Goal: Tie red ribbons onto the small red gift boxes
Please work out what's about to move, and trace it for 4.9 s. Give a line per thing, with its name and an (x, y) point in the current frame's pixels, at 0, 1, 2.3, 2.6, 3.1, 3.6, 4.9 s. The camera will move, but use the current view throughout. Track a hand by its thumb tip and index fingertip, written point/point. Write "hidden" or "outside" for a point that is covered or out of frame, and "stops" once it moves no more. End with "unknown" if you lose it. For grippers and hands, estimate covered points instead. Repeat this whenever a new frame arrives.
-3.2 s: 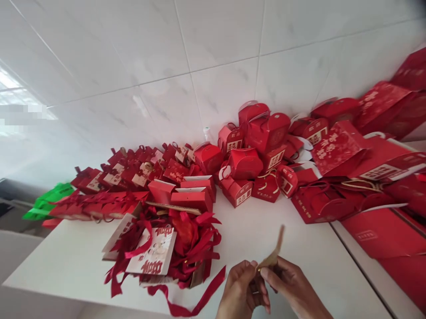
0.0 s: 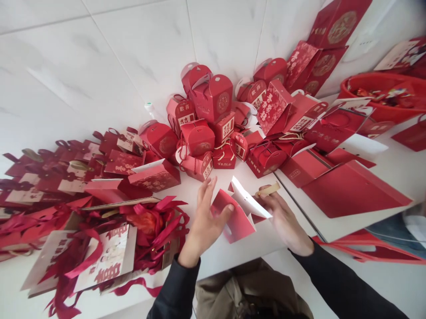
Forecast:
gold handle strap: (268, 190) (286, 211) (280, 215) (285, 219) (286, 227) (268, 209) (251, 202)
small red gift box with window: (237, 213) (240, 226) (240, 234) (241, 235) (240, 236) (243, 238) (240, 233)
left hand: (229, 204)/(217, 178) (228, 210)/(228, 206) (232, 220)/(227, 206) (239, 216)/(228, 207) (235, 215)/(230, 218) (239, 220)/(236, 222) (247, 233)/(244, 229)
right hand: (259, 192)/(256, 194) (254, 214)/(251, 208) (252, 222)/(253, 222) (256, 225)/(257, 226) (256, 229)/(256, 231) (249, 225)/(249, 225) (256, 223)/(260, 227)

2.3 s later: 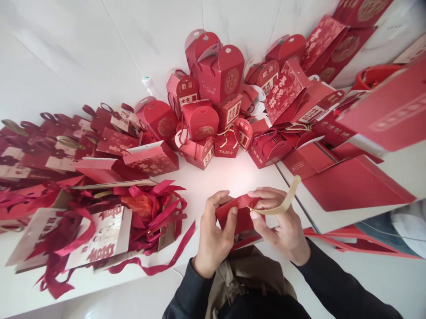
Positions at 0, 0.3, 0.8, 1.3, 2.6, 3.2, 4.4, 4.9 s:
gold handle strap: (284, 205) (288, 209) (288, 217) (272, 198) (253, 191) (255, 200) (258, 210) (257, 211)
left hand: (232, 208)/(227, 194) (239, 204)/(228, 195) (235, 203)/(229, 206) (239, 208)/(235, 210) (247, 221)/(245, 217) (253, 226)/(248, 226) stops
right hand: (252, 211)/(255, 210) (256, 213)/(258, 214) (255, 217)/(256, 220) (250, 213)/(250, 214) (257, 212)/(262, 216) (258, 199)/(247, 188) (251, 208)/(251, 209) (250, 205)/(250, 210)

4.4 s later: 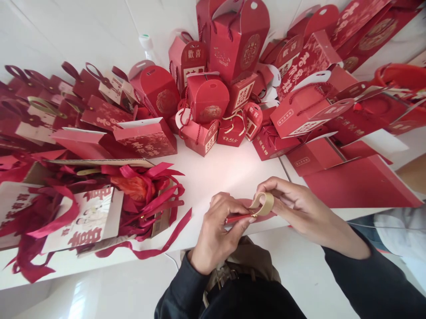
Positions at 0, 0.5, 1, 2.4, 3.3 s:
gold handle strap: (266, 203) (264, 204) (261, 203) (258, 209) (259, 229)
small red gift box with window: (245, 211) (244, 213) (242, 213) (232, 215) (238, 212)
left hand: (255, 218)/(249, 216) (255, 219)/(250, 217) (252, 221)/(248, 217) (244, 221)/(240, 213) (246, 221)/(242, 216)
right hand: (259, 200)/(257, 201) (258, 197)/(256, 201) (254, 194)/(254, 202) (245, 207)/(244, 211) (245, 228)/(241, 213)

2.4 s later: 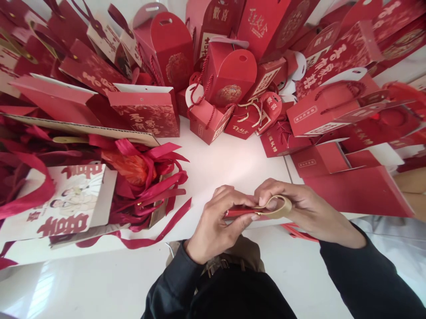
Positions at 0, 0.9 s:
gold handle strap: (279, 207) (279, 229)
right hand: (264, 203)/(261, 208) (263, 226)/(257, 209)

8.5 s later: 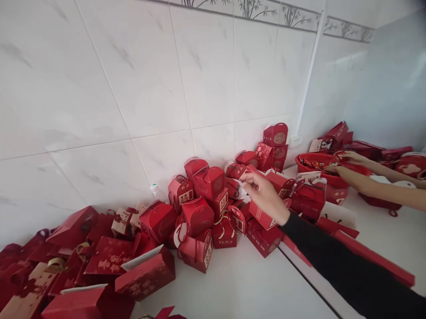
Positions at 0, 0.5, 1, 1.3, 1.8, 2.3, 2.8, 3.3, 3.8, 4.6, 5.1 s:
small red floral gift box: hidden (255, 167) (243, 282) outside outside outside outside stops
right hand: (242, 183)/(240, 180) (258, 158)/(258, 161) (253, 289)/(252, 288) outside outside outside outside outside outside outside outside

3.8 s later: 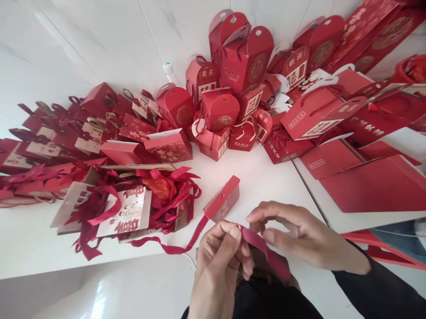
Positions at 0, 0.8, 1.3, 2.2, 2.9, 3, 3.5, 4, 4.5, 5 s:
small red floral gift box: (223, 199) (223, 199) (223, 199) (223, 199) (223, 199) (223, 199) (227, 204) (233, 203) stops
red handle strap: (266, 253) (278, 275) (300, 270) (260, 224) (280, 225) (304, 210) (284, 216) (232, 251) (227, 238) (245, 217)
left hand: (241, 223)/(241, 245) (252, 222)/(255, 238) (260, 230)/(259, 232) (258, 234)/(257, 240) (248, 237)/(246, 235) (230, 227)/(215, 212) (216, 206)/(219, 204) (228, 215)/(236, 206) (232, 217)/(239, 207) (233, 216)/(238, 207)
right hand: (263, 232)/(246, 223) (260, 240)/(262, 241) (266, 232)/(265, 237) (267, 236)/(262, 239) (268, 245)/(269, 249) (273, 237)/(275, 238) (266, 230)/(264, 230) (246, 218)/(238, 218) (246, 215)/(239, 213) (251, 205)/(246, 204)

